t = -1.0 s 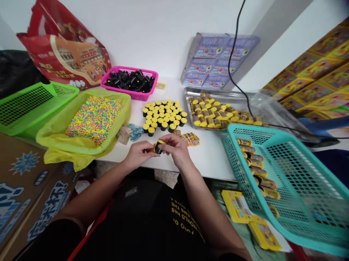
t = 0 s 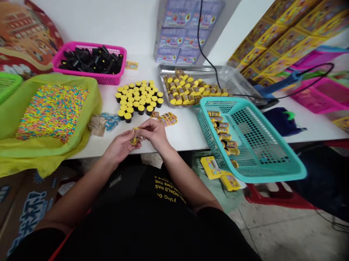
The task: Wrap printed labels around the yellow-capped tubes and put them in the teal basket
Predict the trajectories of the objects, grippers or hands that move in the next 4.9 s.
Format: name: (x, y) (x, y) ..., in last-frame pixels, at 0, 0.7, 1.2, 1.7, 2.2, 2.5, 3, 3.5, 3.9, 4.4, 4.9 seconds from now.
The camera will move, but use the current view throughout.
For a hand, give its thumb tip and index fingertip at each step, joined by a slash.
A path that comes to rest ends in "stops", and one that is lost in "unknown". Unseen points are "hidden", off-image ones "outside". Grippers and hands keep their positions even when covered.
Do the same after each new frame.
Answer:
printed yellow label: (135, 141) (130, 136) (133, 140) (135, 132) (135, 129) (137, 127) (137, 129) (136, 128) (137, 129) (137, 131) (136, 131)
left hand: (136, 131)/(139, 134) (140, 138)/(133, 135) (134, 132)/(133, 134) (132, 122)/(136, 129) (134, 127)/(135, 126) (134, 125)/(138, 125) (136, 125)/(139, 127) (136, 128)/(137, 131) (135, 124)/(140, 129) (134, 126)/(139, 131) (137, 128)/(140, 133)
right hand: (135, 129)/(141, 129) (132, 130)/(136, 131) (136, 132)/(133, 127) (137, 137)/(132, 130) (136, 136)/(135, 128) (139, 136)/(138, 127) (139, 137)/(137, 128) (141, 137)/(137, 131) (140, 138)/(137, 131) (139, 139)/(136, 132) (139, 138)/(136, 133)

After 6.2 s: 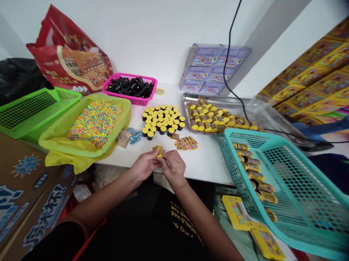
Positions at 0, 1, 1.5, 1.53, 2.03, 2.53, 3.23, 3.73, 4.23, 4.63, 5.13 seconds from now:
yellow-capped black tube: (160, 153) (159, 152) (158, 152) (159, 152) (175, 161) (312, 211) (276, 212) stops
printed yellow label: (160, 151) (159, 150) (159, 149) (159, 149) (175, 161) (312, 211) (278, 213) stops
left hand: (160, 148)/(162, 151) (159, 148)/(160, 150) (158, 148)/(160, 149) (158, 148)/(160, 149) (178, 157)/(174, 157) (177, 152)/(173, 152) (137, 137)/(136, 140) (156, 148)/(155, 149) (160, 148)/(160, 146) (157, 146)/(153, 152) (155, 150)/(147, 153)
right hand: (161, 157)/(158, 152) (162, 156)/(159, 152) (165, 156)/(162, 152) (166, 156)/(163, 152) (172, 166)/(174, 158) (303, 210)/(293, 199) (219, 187)/(219, 182) (169, 162)/(169, 164) (164, 148)/(167, 153) (168, 135)/(171, 133) (168, 131)/(171, 129)

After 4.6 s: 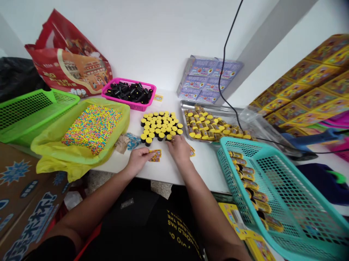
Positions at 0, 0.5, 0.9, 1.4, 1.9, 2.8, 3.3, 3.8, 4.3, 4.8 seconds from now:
yellow-capped black tube: (169, 138) (169, 138) (159, 158) (158, 158) (158, 162) (162, 164) stops
printed yellow label: (154, 153) (151, 157) (150, 160) (154, 165) (155, 166) (159, 164) (160, 159) stops
left hand: (156, 153)/(151, 159) (154, 158)/(146, 161) (158, 164)/(153, 164) (159, 166)/(156, 163) (162, 168)/(158, 165) (160, 156)/(160, 159) (160, 156)/(161, 157) (159, 155)/(161, 156) (158, 157)/(161, 162) (161, 157)/(162, 160)
right hand: (166, 142)/(170, 140) (167, 139)/(170, 137) (159, 155)/(166, 154) (158, 156)/(164, 156) (157, 162)/(163, 162) (159, 168)/(164, 159) (160, 168)/(162, 158) (161, 166)/(161, 157) (163, 168)/(158, 162) (164, 168)/(162, 160)

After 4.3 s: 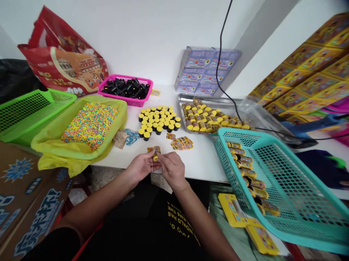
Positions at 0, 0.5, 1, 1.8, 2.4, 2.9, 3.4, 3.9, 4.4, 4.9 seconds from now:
left hand: (156, 150)/(159, 154) (158, 149)/(160, 152) (158, 148)/(160, 152) (160, 153)/(160, 157) (160, 152)/(160, 153) (161, 151)/(160, 153) (160, 149)/(160, 153) (161, 150)/(156, 151) (161, 150)/(155, 152) (163, 154)/(161, 154)
right hand: (161, 160)/(156, 154) (162, 159)/(159, 152) (162, 161)/(160, 154) (163, 162)/(159, 157) (163, 160)/(161, 153) (162, 161)/(161, 154) (163, 161)/(161, 155) (162, 161)/(160, 157) (163, 162)/(161, 160) (159, 164)/(164, 154)

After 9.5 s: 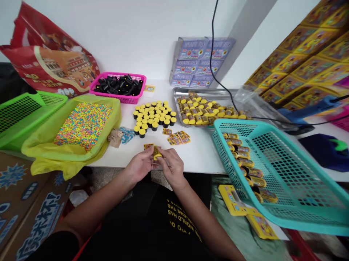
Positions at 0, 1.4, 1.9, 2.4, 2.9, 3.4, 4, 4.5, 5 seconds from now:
yellow-capped black tube: (157, 154) (279, 164) (272, 147) (239, 140) stops
printed yellow label: (156, 151) (280, 164) (272, 147) (240, 140) stops
yellow-capped black tube: hidden hidden hidden (164, 124) (164, 124) (164, 124) (154, 127) (145, 147) (145, 147)
printed yellow label: hidden (149, 147) (149, 147) (149, 147) (149, 148) (150, 143) (138, 146) (143, 150) (143, 152)
left hand: (155, 148)/(159, 149) (163, 151)/(159, 151) (155, 147)/(149, 151) (129, 139)/(126, 134) (144, 145)/(141, 144) (146, 145)/(147, 143) (141, 146)/(136, 151) (147, 152)/(142, 155) (147, 154)/(146, 152)
right hand: (159, 157)/(156, 148) (259, 168)/(261, 162) (263, 148)/(266, 146) unknown

